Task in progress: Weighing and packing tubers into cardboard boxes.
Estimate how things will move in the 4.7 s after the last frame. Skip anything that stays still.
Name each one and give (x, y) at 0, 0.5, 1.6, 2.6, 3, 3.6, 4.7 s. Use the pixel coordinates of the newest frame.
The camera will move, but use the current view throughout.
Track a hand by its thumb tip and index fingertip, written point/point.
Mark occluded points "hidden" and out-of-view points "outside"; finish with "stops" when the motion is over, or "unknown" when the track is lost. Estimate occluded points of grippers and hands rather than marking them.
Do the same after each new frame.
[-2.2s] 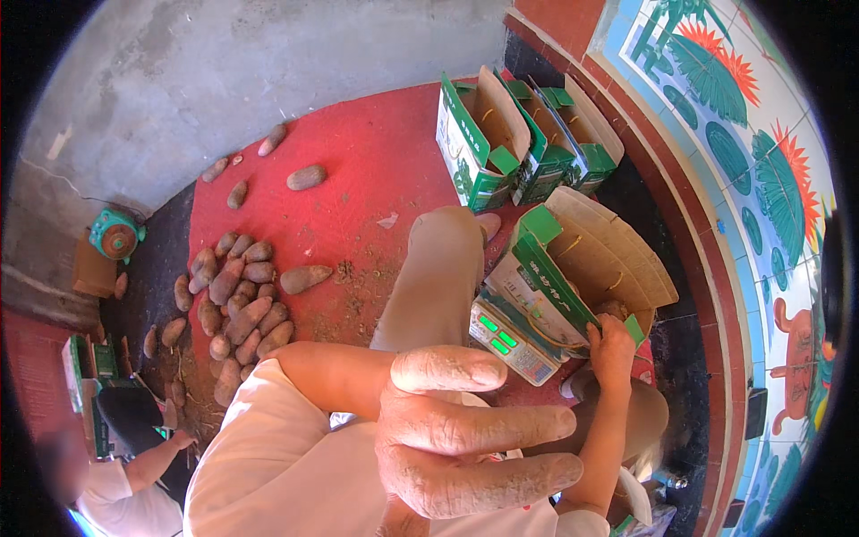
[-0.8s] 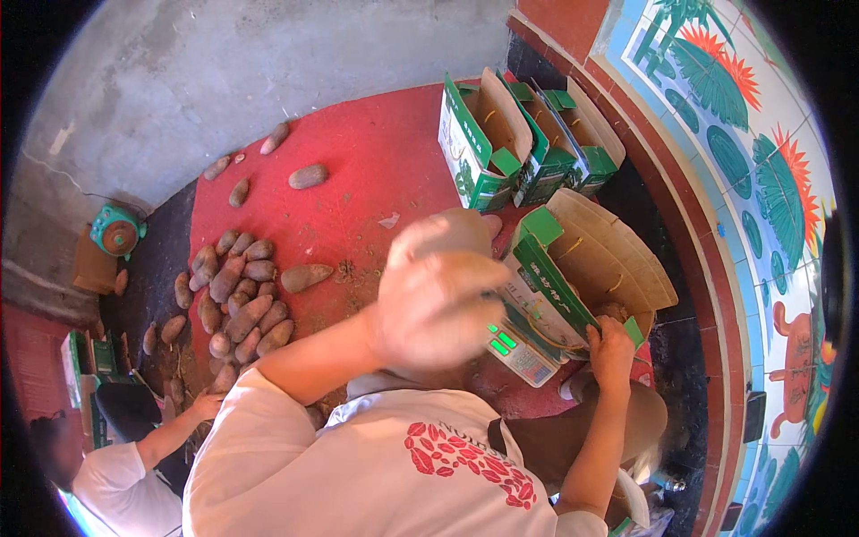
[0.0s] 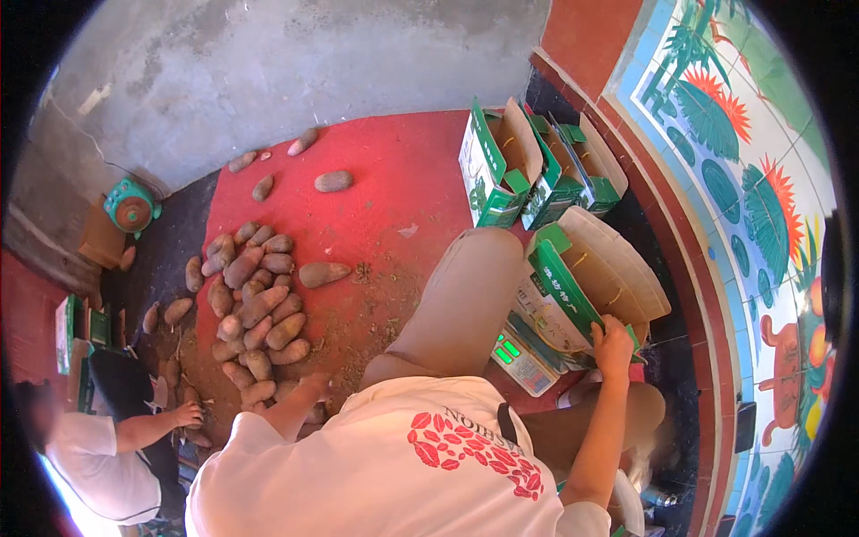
tapered brown tuber: (323, 274) (323, 274) (326, 274) (344, 305) (366, 285) (560, 230) (547, 275)
left hand: (336, 390)/(332, 385) (323, 413)/(320, 404) (317, 294)/(315, 275) (352, 324)/(329, 311) (366, 283)/(366, 292) (554, 241)/(554, 212) (564, 232)/(570, 215)
right hand: (598, 327)/(605, 326) (606, 327)/(612, 321) (613, 340)/(624, 334) (609, 343)/(619, 340) (589, 344)/(600, 340) (575, 348)/(581, 350) (594, 338)/(609, 330)

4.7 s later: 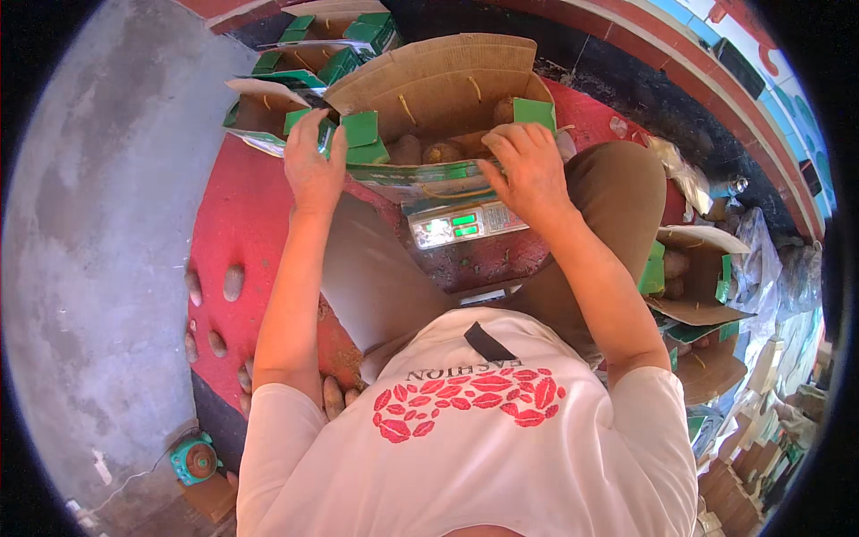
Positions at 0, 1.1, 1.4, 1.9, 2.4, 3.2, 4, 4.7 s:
green and white cardboard box: (436, 124) (442, 124) (441, 123) (423, 115) (418, 116) (440, 117) stops
plump reddish-brown tuber: hidden hidden hidden hidden hidden (675, 215) (495, 153) (495, 153)
left hand: (344, 130)/(329, 113) (335, 151)/(321, 137) (325, 151)/(318, 134) (310, 138)/(312, 128) (313, 138)/(316, 129) (339, 149)/(341, 139) (339, 153)/(341, 143) (330, 144)/(336, 138)
right hand: (491, 166)/(492, 144) (580, 139)/(585, 121) (658, 271)/(656, 270) (558, 389)/(565, 383) (542, 370)/(544, 367) (677, 236)/(722, 210) (600, 143)/(604, 137) (566, 363)/(568, 356)

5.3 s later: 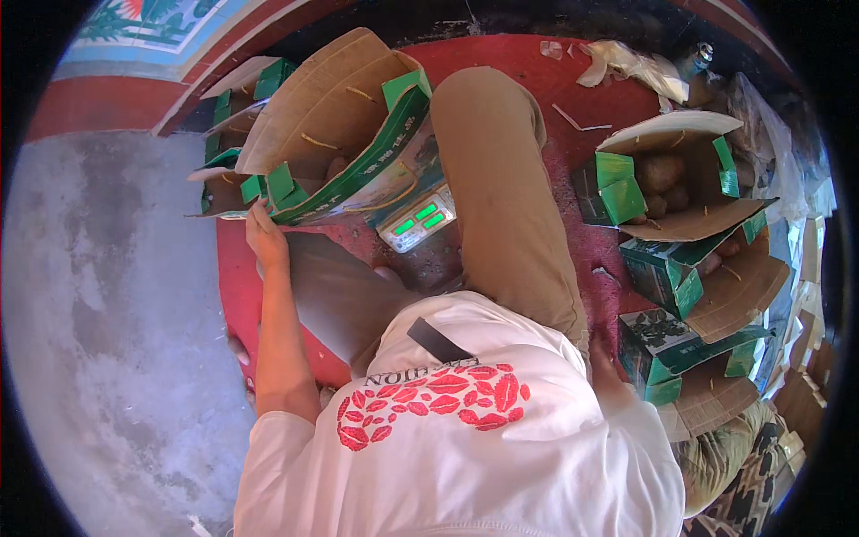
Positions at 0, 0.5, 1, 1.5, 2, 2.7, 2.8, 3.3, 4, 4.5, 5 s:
green and white cardboard box: (342, 137) (339, 140) (340, 138) (339, 139) (340, 140) (341, 140) (338, 143) (335, 143) (313, 152) stops
long light-brown tuber: hidden hidden hidden hidden hidden hidden hidden (617, 191) (423, 71) (307, 120) (225, 184)
left hand: (259, 207)/(269, 201) (257, 207)/(264, 203) (258, 207)/(267, 202) (260, 210)/(268, 204) (264, 211)/(272, 203) (272, 201)/(277, 195) (270, 205)/(276, 197) (273, 207)/(275, 201) (233, 181)/(235, 177) (279, 185)/(248, 161) (245, 206)/(199, 203)
right hand: (589, 339)/(598, 332) (580, 322)/(586, 317) (586, 322)/(592, 318) (569, 231)/(573, 217) (549, 224)/(552, 209) (604, 252)/(609, 232) (612, 259)/(617, 236) (630, 204)/(636, 178) (464, 70)/(466, 29) (315, 111)/(323, 82) (286, 126)/(292, 120)

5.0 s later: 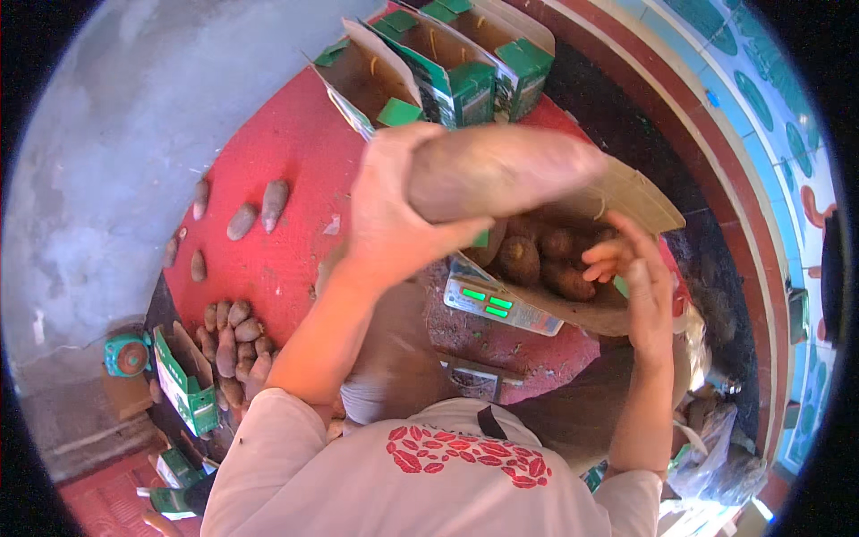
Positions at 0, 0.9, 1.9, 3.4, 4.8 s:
green and white cardboard box: (564, 248) (573, 231) (614, 307) (560, 241) (560, 241)
left hand: (477, 214)/(441, 136) (442, 211)/(439, 194) (320, 231)/(322, 221) (569, 207)/(565, 155) (560, 214)/(558, 174)
right hand: (628, 261)/(609, 226) (544, 314)/(551, 285) (675, 390)/(685, 386) (602, 191)/(609, 165) (601, 196)/(608, 166)

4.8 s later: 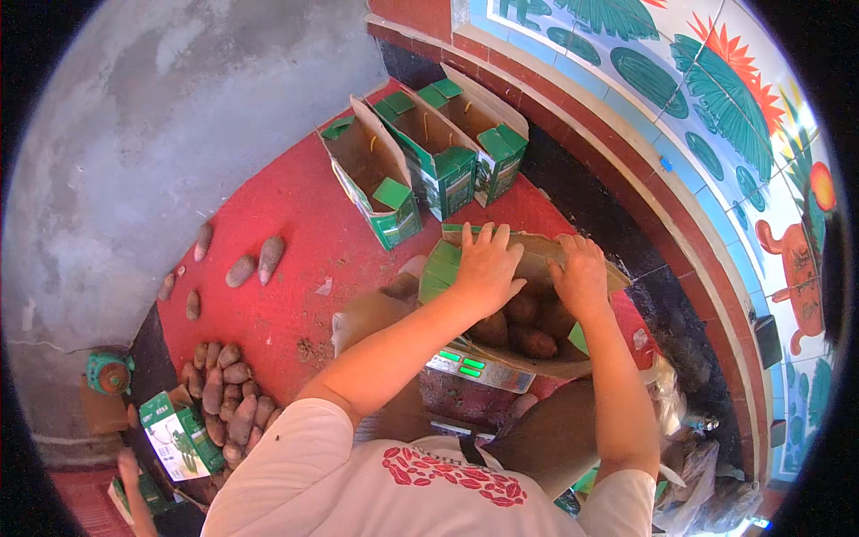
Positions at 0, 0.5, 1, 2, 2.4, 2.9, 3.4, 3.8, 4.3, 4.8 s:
green and white cardboard box: (517, 302) (520, 301) (516, 292) (589, 316) (667, 349) (644, 386) (657, 372) stops
green and white cardboard box: (370, 175) (370, 175) (370, 175) (370, 175) (370, 175) (370, 175) (370, 175) (370, 175) (361, 198) (330, 229)
left hand: (521, 282)/(520, 248) (518, 282)/(516, 253) (512, 316)/(518, 275) (516, 328)/(508, 320) (616, 364)/(613, 354) (570, 339)/(571, 334) (407, 212)/(404, 185) (351, 198)/(353, 183) (356, 225)/(358, 215) (344, 232)/(341, 223)
right hand: (557, 265)/(563, 239) (558, 260)/(565, 232) (586, 256)/(588, 248) (620, 272)/(617, 271) (704, 340)/(701, 333) (689, 402)/(691, 394) (636, 327)/(640, 313) (574, 344)/(578, 322) (519, 374)/(518, 354) (517, 366)/(522, 349)

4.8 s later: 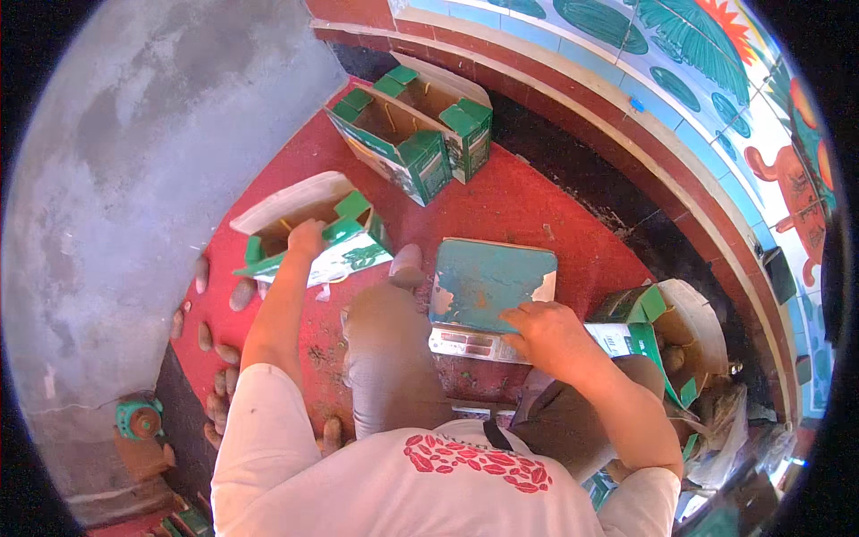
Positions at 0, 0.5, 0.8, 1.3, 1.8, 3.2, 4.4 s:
green and white cardboard box: (315, 239) (312, 246) (329, 249) (442, 182) (498, 249) (486, 254) (492, 255)
left hand: (329, 240)/(324, 231) (302, 257)/(298, 253) (295, 228)/(288, 223) (404, 192)/(402, 183) (501, 228)/(505, 216) (404, 268)/(409, 259) (403, 284)/(403, 274)
right hand: (511, 341)/(513, 323) (520, 333)/(517, 311) (541, 310)/(542, 290) (575, 264)/(577, 246) (576, 268)/(584, 251) (575, 240)/(585, 233) (585, 287)/(592, 277)

